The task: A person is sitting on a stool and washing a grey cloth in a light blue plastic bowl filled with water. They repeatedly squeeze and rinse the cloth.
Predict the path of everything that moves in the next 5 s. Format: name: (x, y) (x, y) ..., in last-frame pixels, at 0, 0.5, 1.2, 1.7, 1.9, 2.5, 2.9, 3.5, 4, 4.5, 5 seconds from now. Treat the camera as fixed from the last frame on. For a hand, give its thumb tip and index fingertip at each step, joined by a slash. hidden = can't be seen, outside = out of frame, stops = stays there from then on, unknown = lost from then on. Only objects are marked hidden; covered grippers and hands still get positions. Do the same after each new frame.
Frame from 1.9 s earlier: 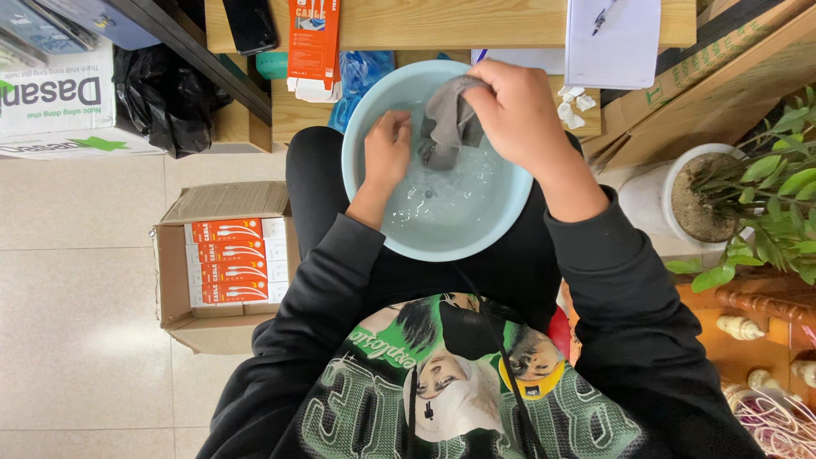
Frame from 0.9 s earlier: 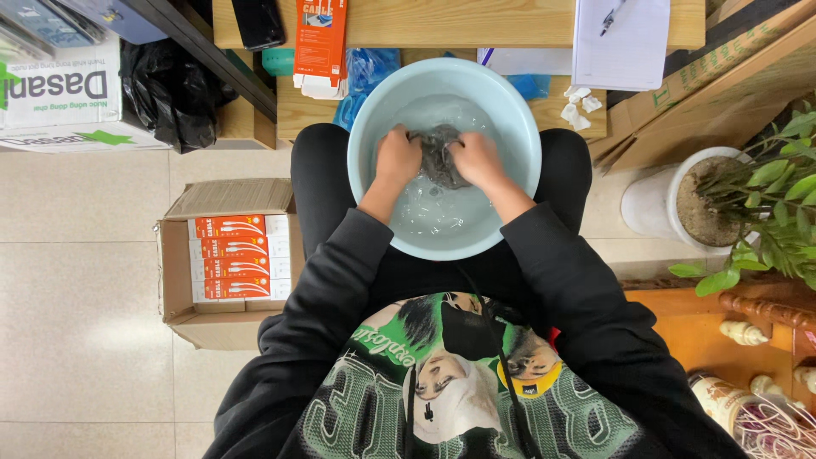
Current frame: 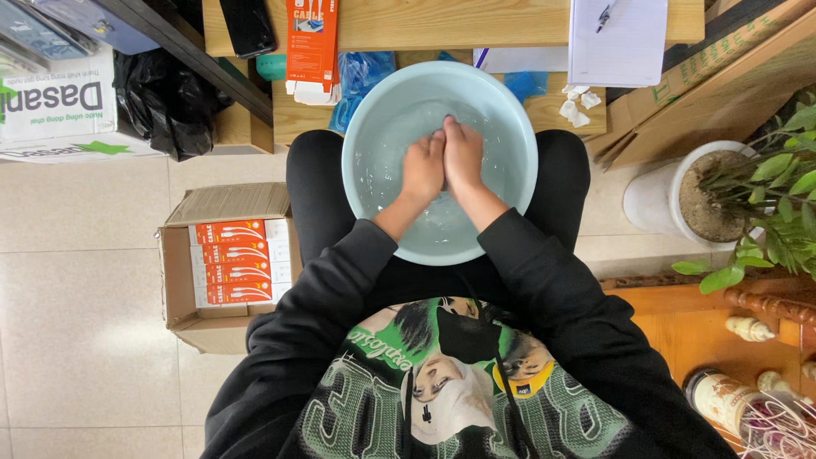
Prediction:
grey cloth: (444, 163) (446, 144) (436, 156) (432, 157) (434, 148) (436, 151) (440, 152) (435, 159) (445, 155) (456, 124) (447, 127)
left hand: (444, 136)/(448, 150) (416, 144)/(399, 133) (394, 125)/(399, 119) (408, 157)/(403, 148) (400, 160)/(395, 149) (415, 139)/(410, 136) (430, 136)/(431, 130) (414, 165)/(408, 155) (408, 158)/(404, 151) (397, 133)/(398, 142) (479, 180)/(459, 115)
right hand: (447, 123)/(437, 135) (489, 115)/(490, 139) (466, 151)/(475, 140) (457, 163)/(452, 143) (464, 170)/(480, 124) (458, 137)/(457, 130) (448, 137)/(444, 122) (457, 177)/(457, 151) (467, 134)/(457, 119) (481, 96)/(472, 80) (452, 99)/(435, 80)

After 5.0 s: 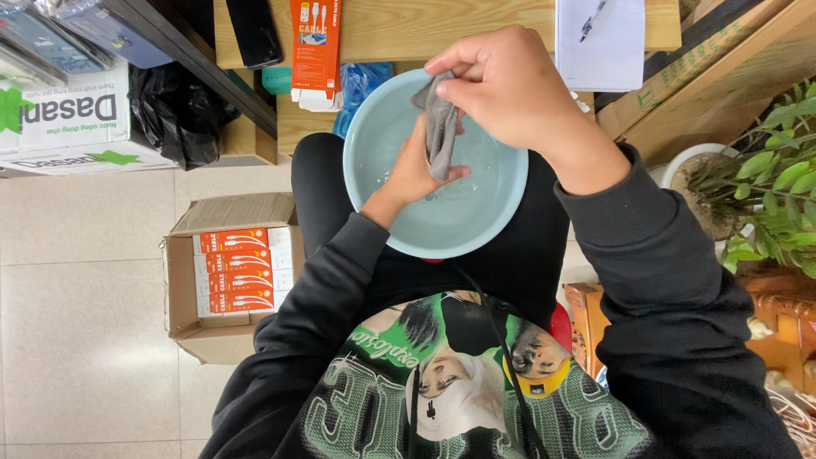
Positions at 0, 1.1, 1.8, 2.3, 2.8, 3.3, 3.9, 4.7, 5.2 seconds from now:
grey cloth: (440, 125) (436, 149) (450, 165) (428, 154) (424, 146) (447, 161) (429, 152) (425, 150) (457, 173)
left hand: (472, 176)/(452, 117) (429, 127)/(439, 108) (409, 184)/(443, 136) (415, 143)/(416, 153) (427, 177)/(416, 176) (419, 186)/(434, 136) (414, 146)/(411, 160) (432, 177)/(417, 178) (428, 176)/(450, 162)
right hand: (443, 94)/(428, 78) (429, 126)/(427, 103) (434, 177)/(434, 172) (420, 177)/(439, 170) (439, 150)/(441, 147) (433, 182)/(441, 183) (436, 157)/(445, 162) (445, 145)/(448, 154) (440, 197)/(450, 194)

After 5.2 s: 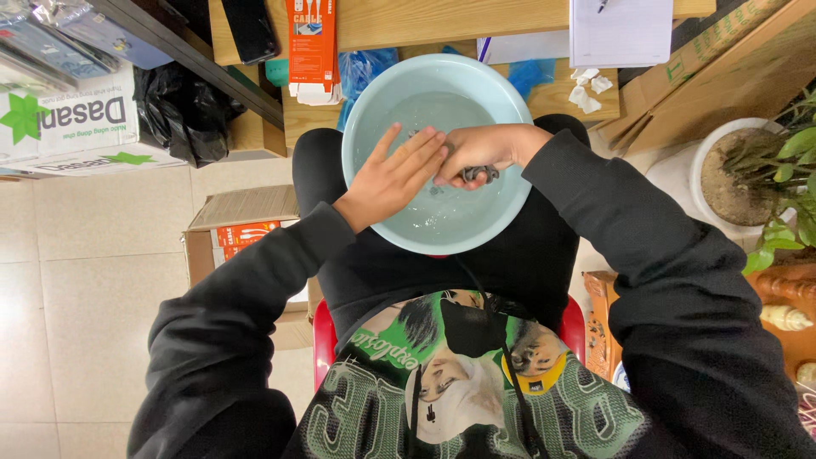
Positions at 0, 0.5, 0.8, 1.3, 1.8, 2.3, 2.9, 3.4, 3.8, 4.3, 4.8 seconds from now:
grey cloth: (459, 163) (436, 130) (424, 125) (416, 122) (433, 148) (454, 149) (424, 129) (423, 116) (425, 123) (429, 146) (443, 158)
left hand: (426, 169)/(447, 154) (415, 128)/(424, 134) (409, 140)/(408, 148) (433, 150)/(409, 143) (447, 174)/(429, 175) (423, 163)/(445, 152) (404, 142)/(406, 149) (441, 141)/(409, 139) (441, 147)/(414, 147) (432, 172)/(424, 137) (439, 143)/(446, 140)
right hand: (441, 189)/(451, 186) (431, 146)/(449, 146) (442, 130)/(443, 137) (441, 111)/(439, 120) (445, 153)/(437, 139) (437, 174)/(465, 175) (445, 126)/(444, 136) (446, 96)/(445, 107) (423, 92)/(444, 114) (436, 169)/(443, 156) (432, 197)/(462, 177)

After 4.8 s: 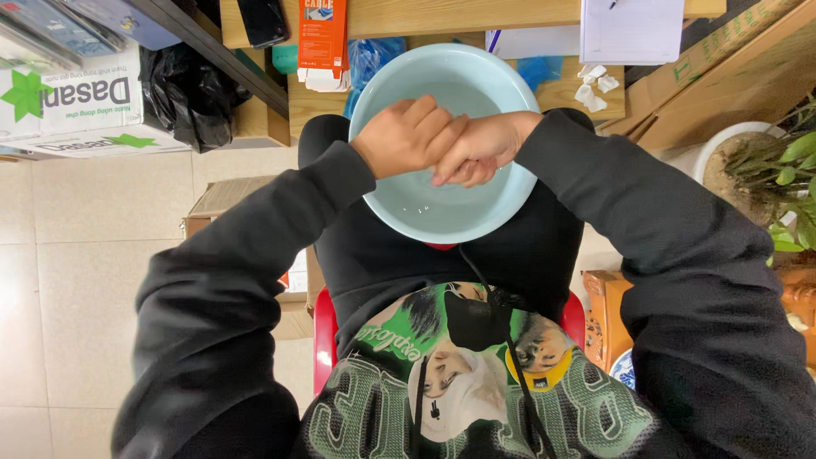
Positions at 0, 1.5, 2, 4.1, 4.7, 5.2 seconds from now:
grey cloth: (449, 148) (433, 88) (439, 82) (451, 75) (438, 66) (448, 110)
left hand: (447, 132)/(453, 130) (436, 76)/(417, 113) (435, 66)/(418, 107) (440, 117)/(435, 129) (420, 90)/outside (437, 142)/(478, 61)
right hand: (436, 188)/(467, 168) (426, 70)/(452, 87) (442, 97)/(451, 89) unknown

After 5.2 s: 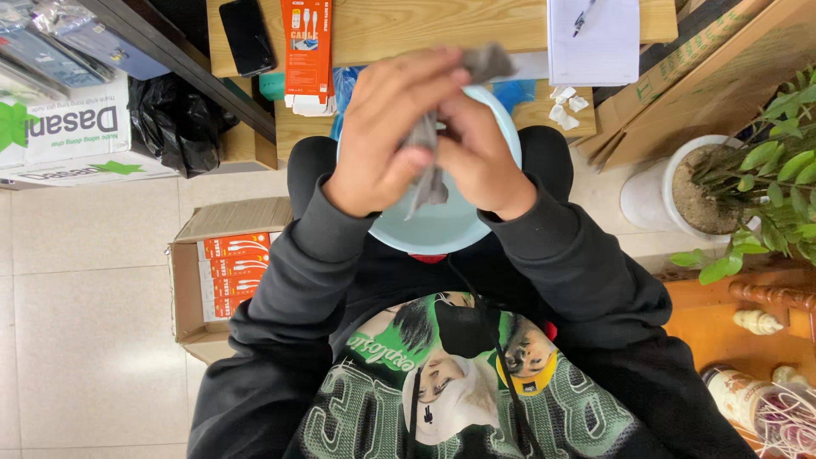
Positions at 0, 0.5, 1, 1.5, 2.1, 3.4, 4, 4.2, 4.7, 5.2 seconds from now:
grey cloth: (433, 134) (385, 136) (304, 222) (287, 252) (301, 229) (391, 164) (406, 154) (409, 149) (415, 145) (433, 61)
light blue plastic bowl: (430, 166) (430, 166) (430, 166) (430, 169) (434, 155) (618, 203) (587, 207) (584, 203) (583, 220) (583, 220)
left hand: (425, 162)/(458, 91) (372, 166)/(382, 170) (261, 202)/(299, 199) (241, 257)/(267, 227) (258, 228)/(275, 209) (369, 162)/(382, 155) (385, 146)/(399, 145) (391, 148)/(403, 148) (412, 167)/(410, 171) (437, 98)/(420, 107)
right hand: (420, 139)/(400, 105) (365, 170)/(354, 125) (451, 69)/(449, 56) (473, 124)/(489, 108) (509, 135)/(513, 129) (637, 273)/(655, 259) (580, 244)/(586, 256) (574, 237)/(577, 244) (583, 233)/(585, 258) (498, 41)/(479, 51)

